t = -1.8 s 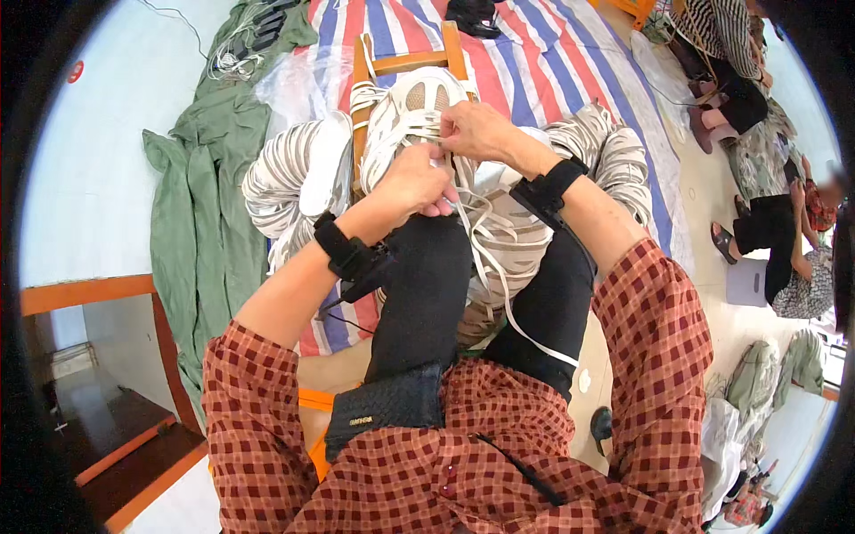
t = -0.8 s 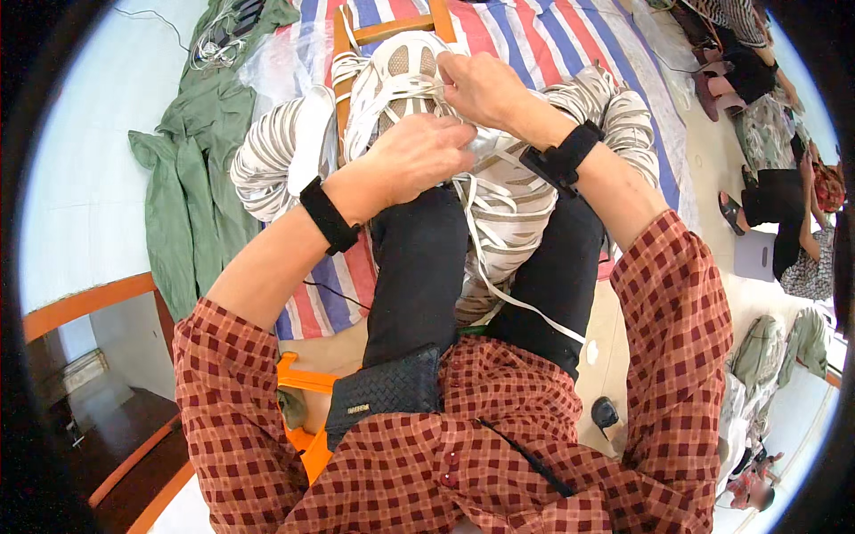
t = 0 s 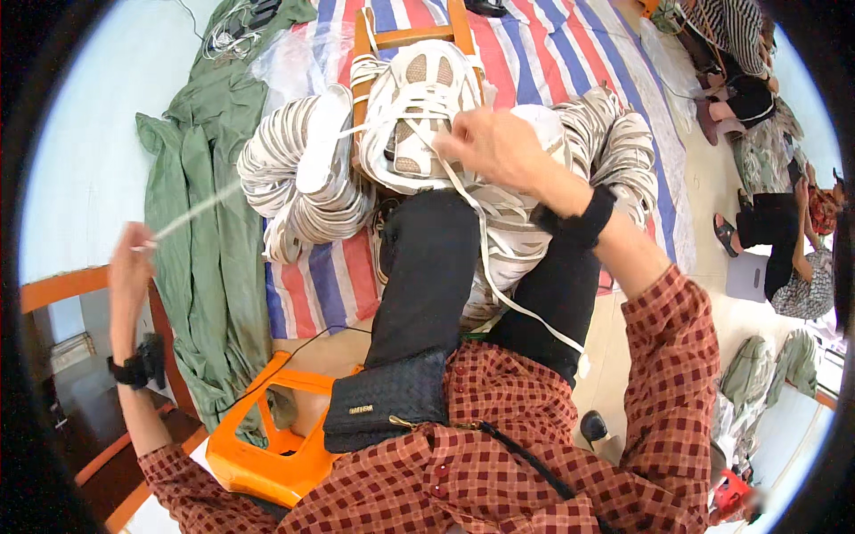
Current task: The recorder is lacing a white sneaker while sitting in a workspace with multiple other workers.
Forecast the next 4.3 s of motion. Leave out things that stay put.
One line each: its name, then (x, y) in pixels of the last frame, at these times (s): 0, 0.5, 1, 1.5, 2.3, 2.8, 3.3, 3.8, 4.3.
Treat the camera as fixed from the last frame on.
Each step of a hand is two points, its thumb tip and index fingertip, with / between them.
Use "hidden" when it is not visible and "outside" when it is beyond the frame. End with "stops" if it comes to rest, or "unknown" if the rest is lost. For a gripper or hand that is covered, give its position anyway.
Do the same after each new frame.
white and beige sneaker upper: (422, 116) (425, 110) (430, 115) (428, 115) (428, 115) (417, 102) (418, 107) (421, 104) (408, 97)
white flat shoelace: (407, 120) (435, 131) (445, 123) (431, 103) (425, 120) (430, 117) (431, 118) (434, 114) (411, 110)
left hand: (140, 252)/(142, 231) (396, 118)/(398, 110) (391, 130)/(395, 125) (185, 72)/(196, 57) (151, 169)/(160, 162) (437, 151)/(434, 134) (456, 156)/(454, 138) (447, 159)/(442, 135) (437, 151)/(440, 136)
right hand: (449, 139)/(464, 139) (447, 172)/(446, 175) (506, 161)/(489, 154) (746, 147)/(739, 128) (472, 141)/(474, 132) (463, 123)/(464, 120) (464, 124)/(466, 121) (464, 125)/(465, 121) (441, 123)/(442, 116)

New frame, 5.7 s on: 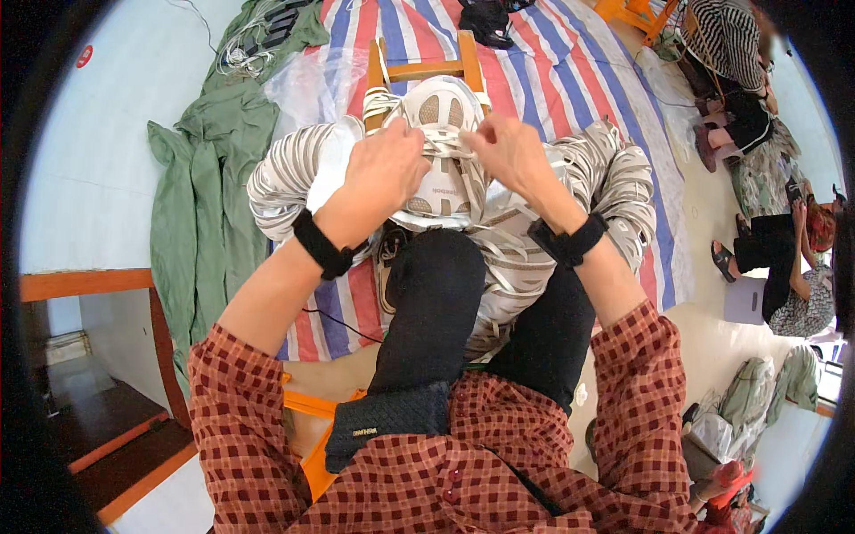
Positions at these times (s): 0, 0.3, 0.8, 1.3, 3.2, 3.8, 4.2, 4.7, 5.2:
white and beige sneaker upper: (440, 152) (441, 151) (432, 134) (445, 152) (425, 138) (445, 171) (448, 147) (448, 147) (444, 141)
white flat shoelace: (442, 142) (440, 144) (423, 138) (439, 147) (411, 150) (411, 125) (449, 139) stops
left hand: (413, 163)/(413, 153) (384, 157)/(387, 147) (389, 167)/(399, 160) (433, 256)/(440, 251) (411, 227)/(419, 224) (417, 161)/(417, 158) (424, 159)/(431, 153) (428, 156)/(435, 143) (432, 166)/(442, 148)
right hand: (467, 137)/(484, 142) (475, 176)/(481, 165) (431, 182)/(434, 173) (471, 133)/(471, 132) (442, 170)/(439, 160) (412, 92)/(410, 104) (461, 141)/(461, 135) (470, 188)/(469, 175) (468, 167)/(464, 156)

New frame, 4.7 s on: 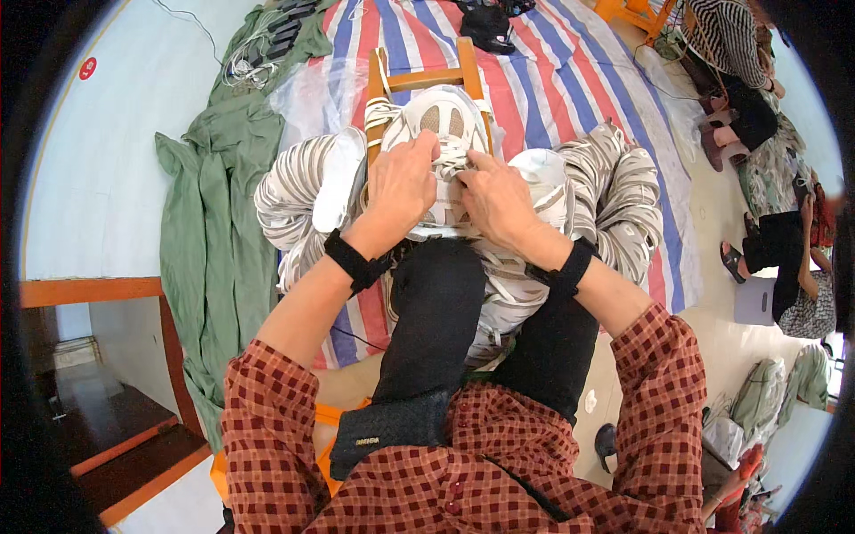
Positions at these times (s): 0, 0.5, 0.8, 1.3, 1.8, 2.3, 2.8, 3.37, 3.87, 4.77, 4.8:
white flat shoelace: (450, 158) (446, 154) (440, 156) (446, 148) (440, 164) (464, 182) (469, 189) (459, 167) (437, 171) (434, 155) (434, 155)
left hand: (425, 167)/(432, 154) (430, 176)/(439, 159) (407, 156)/(407, 144) (436, 164)/(434, 162) (372, 199)/(383, 191) (433, 136)/(434, 122) (410, 168)/(413, 143) (429, 189)/(438, 176) (306, 213)/(312, 205) (418, 183)/(423, 169) (417, 185)/(424, 170)
right hand: (469, 197)/(468, 184) (466, 176)/(462, 165) (483, 170)/(482, 162) (463, 179)/(460, 175) (591, 200)/(584, 204) (578, 262)/(575, 266) (681, 337)/(682, 336) (464, 169)/(465, 157) (487, 169)/(498, 168) (451, 184)/(455, 171) (452, 185)/(455, 170)

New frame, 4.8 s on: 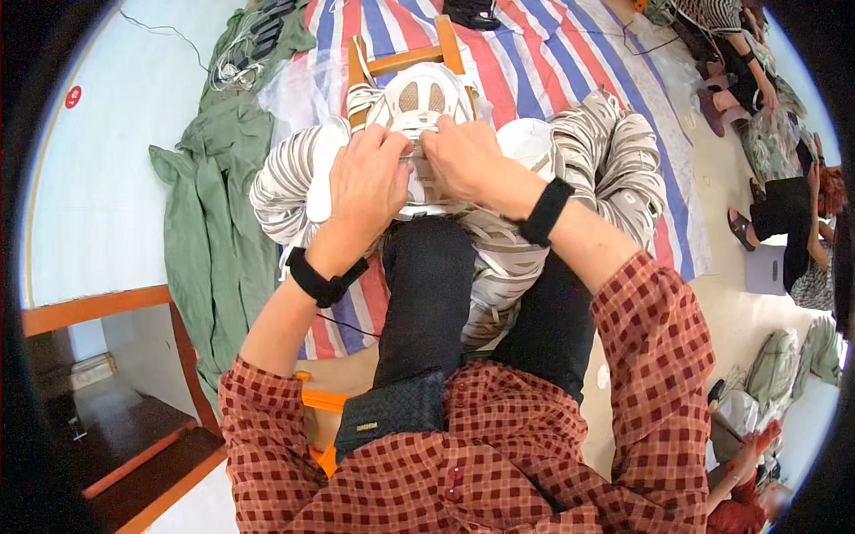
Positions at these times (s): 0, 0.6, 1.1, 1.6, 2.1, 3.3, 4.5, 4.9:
white flat shoelace: (417, 133) (455, 154) (442, 146) (435, 139) (430, 139) (408, 152) (406, 134) (427, 140)
left hand: (401, 165)/(406, 150) (426, 147)/(437, 140) (417, 153)/(409, 156) (421, 129)/(424, 126) (418, 132)/(422, 127) (372, 228)/(369, 223) (393, 162)/(385, 144) (406, 151)/(406, 145)
right hand: (439, 162)/(441, 147) (486, 79)/(476, 75) (477, 128)/(467, 128) (441, 132)/(429, 134) (434, 142)/(427, 137) (429, 129)/(427, 122) (430, 151)/(430, 144) (454, 157)/(474, 157)

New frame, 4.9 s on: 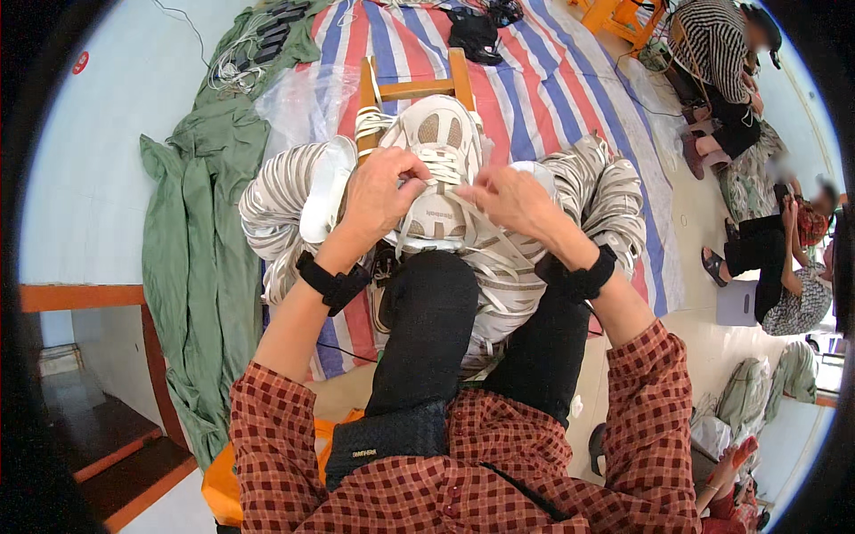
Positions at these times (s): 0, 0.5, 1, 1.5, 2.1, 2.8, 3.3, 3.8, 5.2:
left hand: (419, 183)/(420, 176) (421, 196)/(426, 195) (425, 191)/(423, 184) (414, 177)/(417, 179) (422, 180)/(425, 180) (404, 178)/(415, 163) (416, 188)/(417, 182) (136, 158)/(144, 144) (453, 220)/(451, 201)
right hand: (464, 194)/(480, 194) (531, 207)/(511, 190) (497, 256)/(474, 228) (468, 233)/(484, 225) (503, 211)/(481, 198) (524, 232)/(518, 227) (529, 169)/(520, 155) (730, 195)/(728, 187) (468, 186)/(467, 187)

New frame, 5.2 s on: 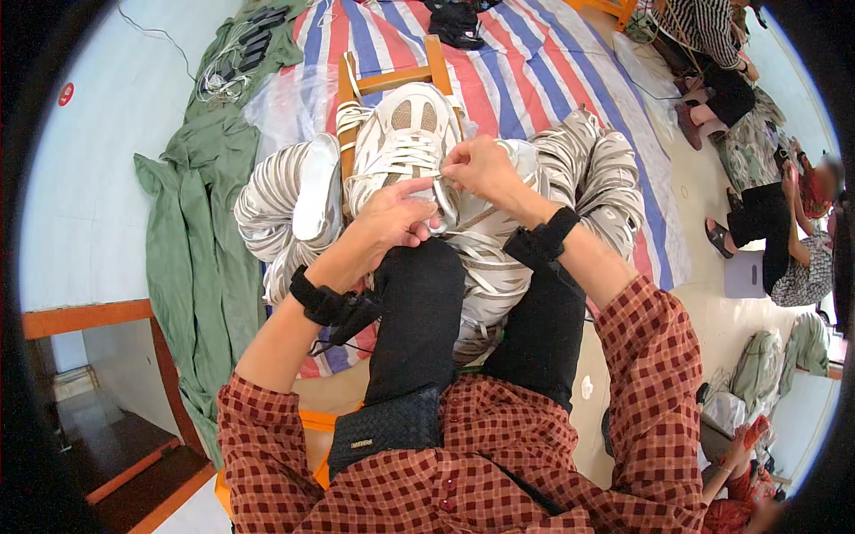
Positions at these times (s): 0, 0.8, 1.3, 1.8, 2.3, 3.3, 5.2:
white flat shoelace: (419, 163) (378, 167) (401, 155) (413, 155) (416, 149) (429, 181) (404, 183)
left hand: (432, 206)/(432, 187) (356, 187)/(355, 186) (382, 166)/(384, 162) (377, 175)/(376, 162) (387, 176)/(390, 172) (404, 150)/(410, 138) (250, 219)/(256, 212)
right hand: (447, 170)/(447, 171) (403, 168)/(407, 157) (406, 160)/(417, 163) (449, 181)/(452, 172) (444, 195)/(432, 181) (404, 212)/(419, 206) (439, 172)/(446, 180)

